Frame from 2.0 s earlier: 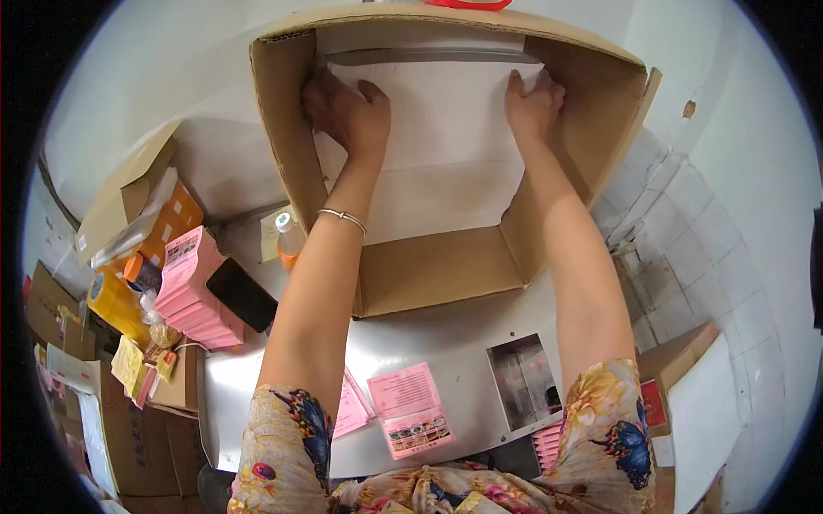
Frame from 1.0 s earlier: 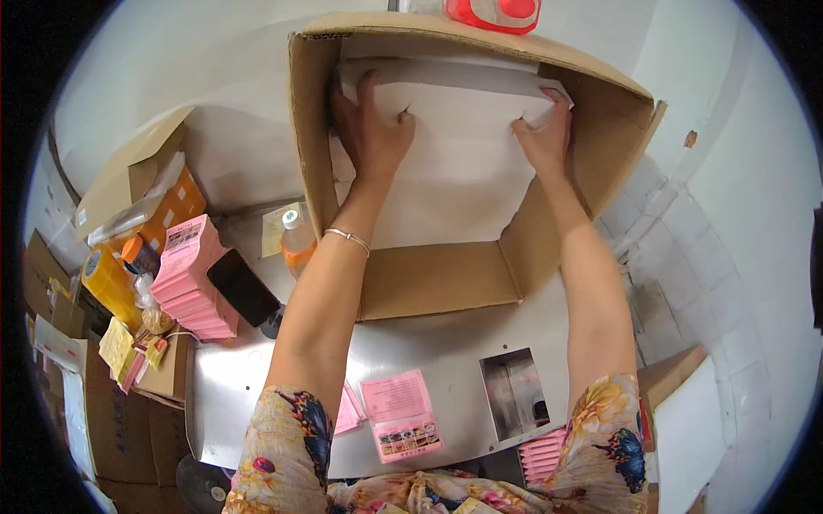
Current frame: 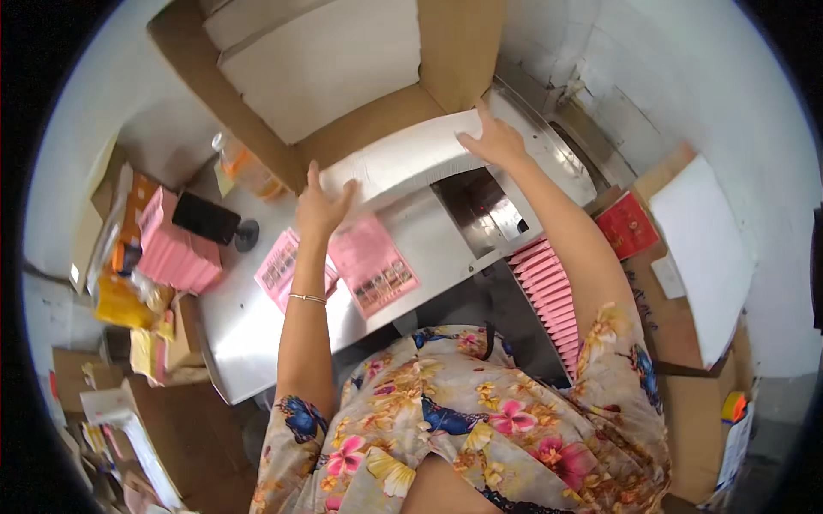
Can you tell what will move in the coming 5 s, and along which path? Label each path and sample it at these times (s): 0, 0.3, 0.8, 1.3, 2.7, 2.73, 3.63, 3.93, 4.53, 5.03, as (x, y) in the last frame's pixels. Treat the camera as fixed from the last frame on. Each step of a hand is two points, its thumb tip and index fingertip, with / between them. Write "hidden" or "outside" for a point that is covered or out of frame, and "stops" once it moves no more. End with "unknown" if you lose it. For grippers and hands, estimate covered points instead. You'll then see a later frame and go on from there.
long stack of white napkins: (401, 157) (392, 164) (386, 162) (356, 182) stops
small stack of white napkins: hidden hidden hidden (534, 149) (493, 97) stops
small stack of white napkins: hidden hidden hidden hidden hidden hidden (500, 141) (543, 159) (513, 122) (513, 122)
left hand: (355, 189)/(312, 164) (322, 212)/(289, 188) (323, 222)/(311, 197) (526, 176)/(518, 150) (448, 273)/(454, 264) (446, 273)/(453, 264) (482, 177)/(475, 157) (533, 197)/(544, 209) (322, 263)/(303, 247) (336, 233)/(294, 205)
right hand: (461, 138)/(475, 101) (470, 126)/(490, 97) (453, 156)/(465, 132) (528, 180)/(556, 161) (475, 132)/(465, 123) (474, 135)/(465, 124) (493, 181)/(523, 150) (532, 187)/(540, 147) (486, 157)/(484, 126) (433, 131)/(433, 151)

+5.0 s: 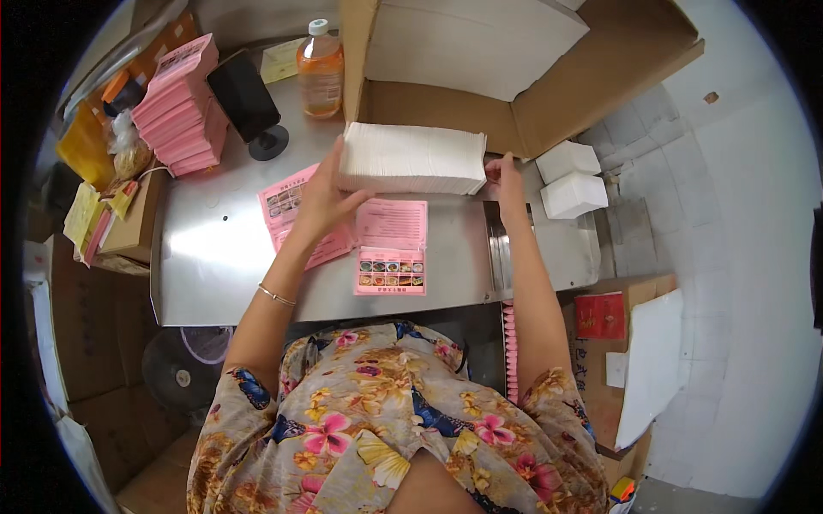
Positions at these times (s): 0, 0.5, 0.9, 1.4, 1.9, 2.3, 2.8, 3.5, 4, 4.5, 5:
long stack of white napkins: (413, 159) (417, 157) (532, 192) (593, 246) (587, 240) (648, 255) (561, 257) (571, 259) stops
pink printed sleeve: (391, 247) (391, 247) (391, 247) (391, 247) (391, 247) (391, 247) (391, 247) (430, 256) (429, 258) (401, 258) (410, 266)
thin bundle of white napkins: hidden hidden hidden hidden hidden hidden hidden hidden (582, 259) (469, 263) (492, 268)
left hand: (368, 194)/(340, 140) (373, 184)/(369, 138) (478, 213)/(487, 191) (564, 251)/(563, 242) (552, 269)/(554, 223) (557, 242)/(548, 203) (471, 243)/(474, 216) (429, 274)/(436, 266) (430, 273)/(435, 264) (403, 270)/(398, 261) (413, 282)/(407, 273)
right hand: (505, 153)/(488, 168) (452, 187)/(467, 164) (559, 211)/(589, 154) (604, 265)/(631, 223) (595, 255)/(617, 211) (652, 272)/(686, 246) (556, 279)/(568, 242) (578, 267)/(583, 256) (580, 267)/(587, 254) (485, 271)/(489, 252) (481, 277)/(486, 263)

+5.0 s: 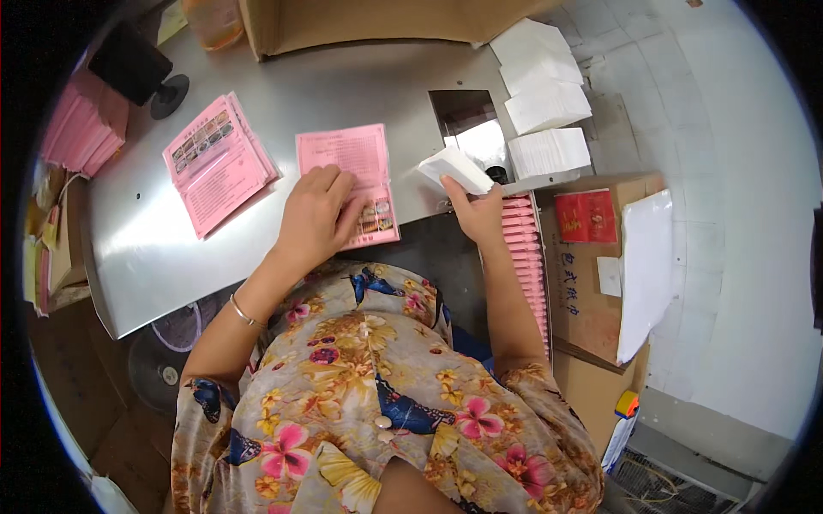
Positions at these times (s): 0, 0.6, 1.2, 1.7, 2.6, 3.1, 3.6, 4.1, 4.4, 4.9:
pink printed sleeve: (348, 184) (388, 173) (396, 158) (384, 146) (494, 154) hidden hidden hidden hidden hidden
pink printed sleeve: hidden hidden hidden hidden (229, 136) (326, 138) (378, 167) (384, 131) (398, 147) (388, 180)
thin bundle of white napkins: (454, 171) (402, 197) (387, 173) hidden hidden hidden hidden hidden hidden hidden
thin bundle of white napkins: hidden hidden hidden hidden hidden (552, 147) (453, 197) hidden hidden hidden
left hand: (357, 202)/(349, 193) (384, 216)/(388, 166) (398, 224)/(407, 201) (387, 222)/(398, 203) (222, 161)/(225, 142) (328, 161)/(333, 154) (353, 190)/(367, 151) (389, 162)/(410, 113) (384, 164)/(390, 140) (370, 203)/(375, 182)
right hand: (442, 182)/(445, 166) (417, 199)/(402, 171) (402, 172)/(396, 161) (388, 167)/(381, 158) (546, 158)/(553, 144) (554, 159)/(561, 137) (461, 196)/(452, 171) (376, 152)/(366, 133) (519, 156)/(524, 137) (537, 158)/(545, 140)

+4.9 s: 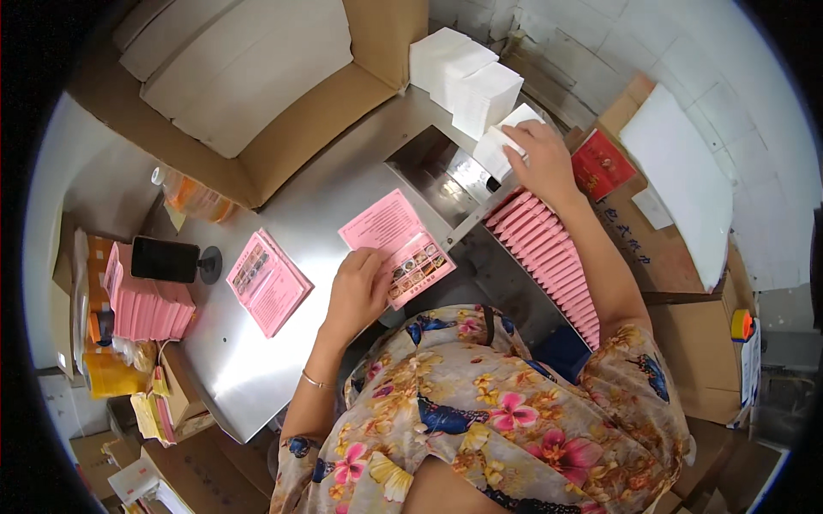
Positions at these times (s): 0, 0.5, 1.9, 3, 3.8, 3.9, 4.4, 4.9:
pink printed sleeve: (397, 248) (397, 244) (413, 188) hidden hidden hidden hidden hidden
pink printed sleeve: hidden hidden hidden (389, 247) (374, 204) (381, 205) stops
left hand: (392, 273)/(389, 254) (390, 277)/(390, 250) (371, 258)/(355, 217) (375, 274)/(373, 246) (407, 240)/(386, 192) (404, 236)/(380, 187) (401, 235)/(363, 189) (405, 238)/(355, 190)
right hand: (510, 150)/(506, 129) (508, 151)/(508, 134) (418, 197)/(415, 193) (505, 154)/(499, 143) (385, 214)/(371, 201) (390, 218)/(377, 207) (384, 219)/(377, 206) (403, 239)/(388, 221)

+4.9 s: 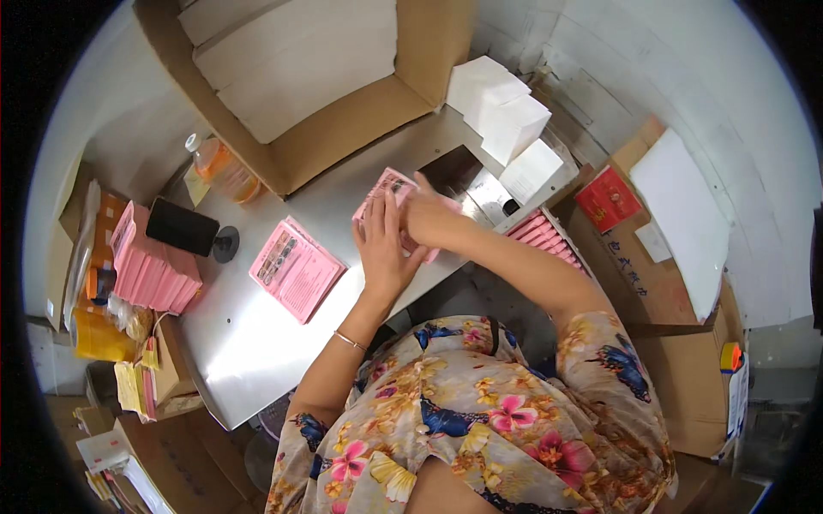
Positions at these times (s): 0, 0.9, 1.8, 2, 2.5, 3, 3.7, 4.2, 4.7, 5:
pink printed sleeve: (404, 212) (410, 223) (434, 223) (407, 207) (450, 203) (493, 200) hidden hidden hidden hidden
pink printed sleeve: hidden hidden hidden hidden (275, 261) (292, 243) (419, 235) (397, 224) (417, 243) (415, 248)
left hand: (425, 246)/(388, 192) (395, 236)/(397, 222) (442, 255)/(428, 215) (440, 247)/(423, 197) (300, 284)/(296, 262) (310, 264)/(306, 260) (403, 264)/(394, 234) (421, 253)/(406, 209) (423, 253)/(416, 242) (418, 254)/(412, 243)
right hand: (420, 247)/(408, 229) (533, 182)/(533, 166) (448, 236)/(430, 228) (418, 222)/(405, 208) (504, 206)/(494, 191) (534, 181)/(530, 168) (494, 225)/(482, 204) (424, 236)/(399, 223) (530, 188)/(527, 172) (536, 176)/(531, 156)

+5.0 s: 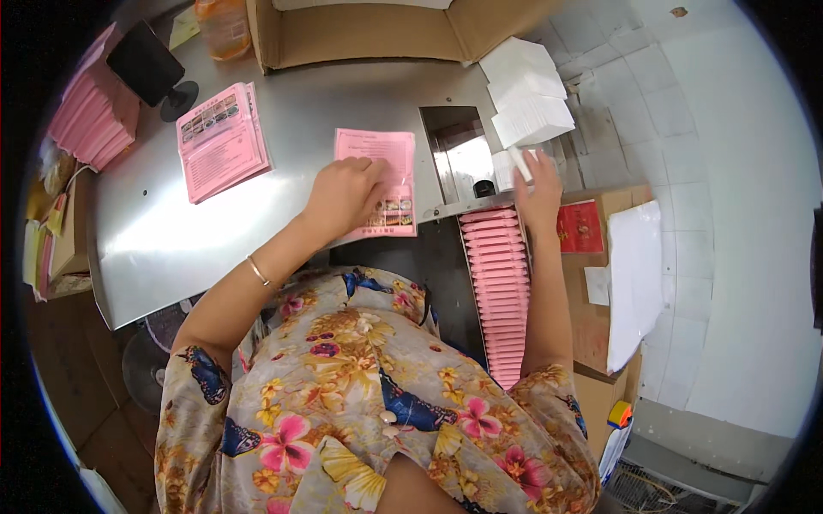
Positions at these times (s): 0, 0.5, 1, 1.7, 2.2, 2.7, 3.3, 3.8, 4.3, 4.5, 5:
pink printed sleeve: (377, 182) (393, 177) (422, 157) (467, 165) hidden hidden hidden hidden hidden hidden hidden
pink printed sleeve: hidden hidden hidden (354, 171) (360, 179) (389, 163) (385, 162) (377, 195) (391, 149) (425, 153) (465, 162)
thin pile of pink sleeves: (221, 141) (221, 141) (221, 141) (221, 141) (221, 141) (221, 141) (221, 141) (221, 141) (221, 141) (221, 141) (218, 188)
thin bundle of white napkins: (521, 164) (402, 190) hidden hidden hidden hidden hidden hidden hidden hidden hidden
left hand: (377, 191)/(375, 177) (385, 209)/(391, 166) (317, 167)/(316, 120) (348, 193)/(350, 180) (335, 205)/(343, 173) (388, 208)/(403, 156) (402, 192)/(394, 174) (360, 222)/(368, 194) (401, 196)/(415, 148) (332, 174)/(335, 124) (276, 151)/(280, 143)
right hand: (525, 170)/(529, 150) (416, 200)/(392, 184) (424, 165)/(426, 156) (512, 175)/(522, 160) (530, 170)/(533, 148) (391, 174)/(383, 155) (513, 174)/(518, 161) (528, 172)/(532, 152) (397, 166)/(388, 150) (426, 155)/(421, 146) (504, 177)/(512, 157)

